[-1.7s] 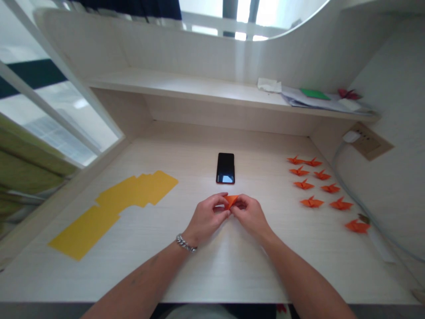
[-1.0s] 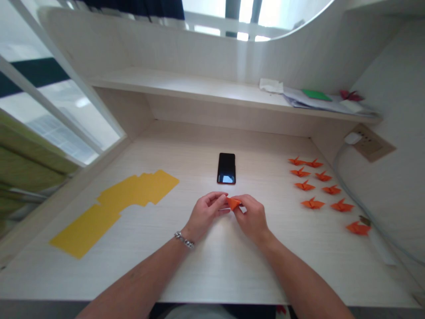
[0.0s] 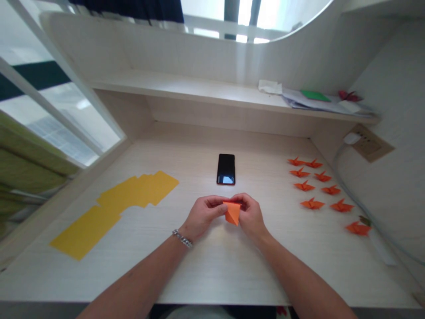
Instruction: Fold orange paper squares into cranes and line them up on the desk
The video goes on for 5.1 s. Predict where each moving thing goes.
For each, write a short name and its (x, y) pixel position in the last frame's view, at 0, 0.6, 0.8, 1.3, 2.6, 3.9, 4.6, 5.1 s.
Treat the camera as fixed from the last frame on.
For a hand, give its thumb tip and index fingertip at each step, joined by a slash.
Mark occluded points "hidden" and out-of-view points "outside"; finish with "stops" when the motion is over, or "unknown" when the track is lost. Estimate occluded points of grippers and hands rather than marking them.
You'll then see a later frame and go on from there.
folded orange paper: (232, 213) (229, 206) (228, 201) (229, 201) (230, 198) stops
left hand: (228, 208)/(230, 201) (225, 202)/(225, 201) (224, 200)/(223, 197) (232, 206)/(230, 203) (234, 199)/(234, 197) (232, 200)/(232, 195) (232, 199)/(230, 193) (232, 197)/(232, 198)
right hand: (230, 209)/(231, 202) (232, 204)/(229, 202) (231, 204)/(230, 196) (235, 199)/(237, 190) (235, 193)/(235, 191) (234, 195)/(233, 192) (236, 193)/(234, 195) (239, 190)/(237, 193)

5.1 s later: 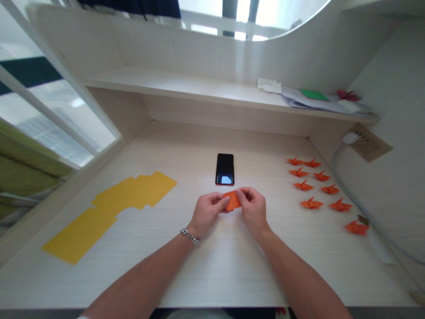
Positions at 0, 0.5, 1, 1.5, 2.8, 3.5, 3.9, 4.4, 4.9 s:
folded orange paper: (232, 200) (232, 198) (227, 191) (229, 190) (228, 200) (230, 201) (230, 193) (228, 204) (226, 210)
left hand: (231, 198)/(230, 199) (235, 204)/(233, 203) (232, 200)/(229, 196) (232, 200)/(229, 194) (227, 196)/(227, 195) (226, 194)/(227, 198) (231, 200)/(229, 197) (227, 198)/(226, 199) (224, 204)/(225, 201)
right hand: (238, 191)/(236, 193) (239, 189)/(237, 191) (228, 199)/(229, 201) (230, 196)/(234, 199) (231, 198)/(234, 203) (236, 191)/(233, 199) (231, 195)/(232, 200) (231, 198)/(230, 200) (230, 206)/(229, 200)

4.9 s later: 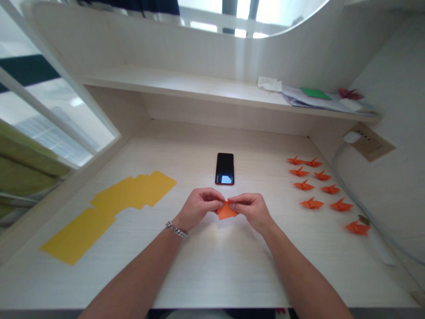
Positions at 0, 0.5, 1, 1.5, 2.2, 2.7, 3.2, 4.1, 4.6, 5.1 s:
left hand: (224, 204)/(225, 201) (222, 205)/(225, 204) (223, 207)/(226, 206) (224, 205)/(227, 203) (226, 203)/(225, 196) (223, 196)/(223, 194) (225, 200)/(223, 195) (221, 190)/(222, 189) (226, 201)/(221, 194) (225, 201)/(219, 194)
right hand: (230, 206)/(229, 200) (230, 209)/(227, 202) (232, 202)/(226, 203) (228, 207)/(228, 204) (227, 207)/(226, 203) (226, 207)/(225, 202) (227, 204)/(226, 203) (227, 204)/(225, 201) (226, 204)/(226, 202) (227, 205)/(227, 209)

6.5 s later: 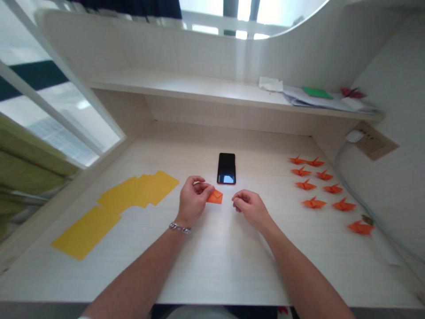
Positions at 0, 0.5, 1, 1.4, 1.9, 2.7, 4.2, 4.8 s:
folded orange paper: (214, 196) (230, 213) (225, 195) (228, 205) (228, 203) (229, 206) (227, 210) (228, 205)
left hand: (215, 188)/(206, 182) (222, 208)/(225, 213) (231, 201)/(230, 200) (233, 206)/(231, 204) (231, 204)/(231, 202) (228, 205)/(229, 207) (230, 208)/(230, 209) (225, 198)/(230, 195)

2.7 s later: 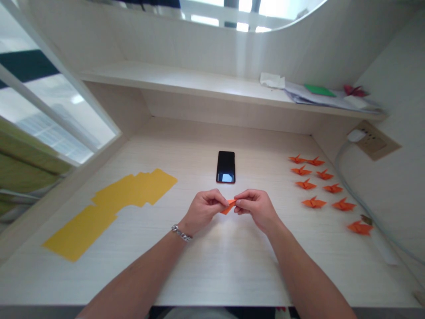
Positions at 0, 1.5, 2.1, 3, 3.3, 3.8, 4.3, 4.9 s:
left hand: (229, 205)/(229, 207) (231, 208)/(231, 210) (226, 198)/(230, 195) (230, 202)/(230, 196) (227, 200)/(225, 194) (226, 200)/(223, 194) (229, 201)/(225, 195) (230, 202)/(230, 202)
right hand: (235, 203)/(235, 199) (233, 202)/(231, 202) (233, 199)/(233, 200) (230, 203)/(229, 202) (235, 196)/(233, 200) (238, 193)/(236, 200) (231, 201)/(232, 206) (233, 203)/(232, 207)

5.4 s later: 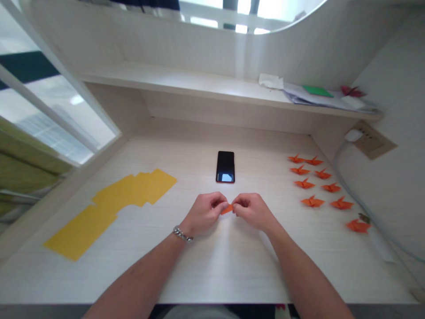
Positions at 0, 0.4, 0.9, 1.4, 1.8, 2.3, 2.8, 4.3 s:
folded orange paper: (227, 209) (224, 201) (231, 211) (232, 204) (228, 198) (228, 194) (229, 198) (228, 198)
left hand: (225, 205)/(227, 208) (223, 196)/(223, 201) (224, 208)/(227, 213) (228, 208)/(234, 197) (226, 196)/(228, 195) (226, 193)/(226, 197) (228, 195)/(230, 196) (227, 194)/(224, 185)
right hand: (236, 208)/(232, 211) (238, 197)/(236, 199) (238, 204)/(239, 207) (242, 198)/(243, 201) (225, 206)/(232, 194) (234, 193)/(231, 196) (234, 195)/(233, 198) (230, 197)/(228, 201)

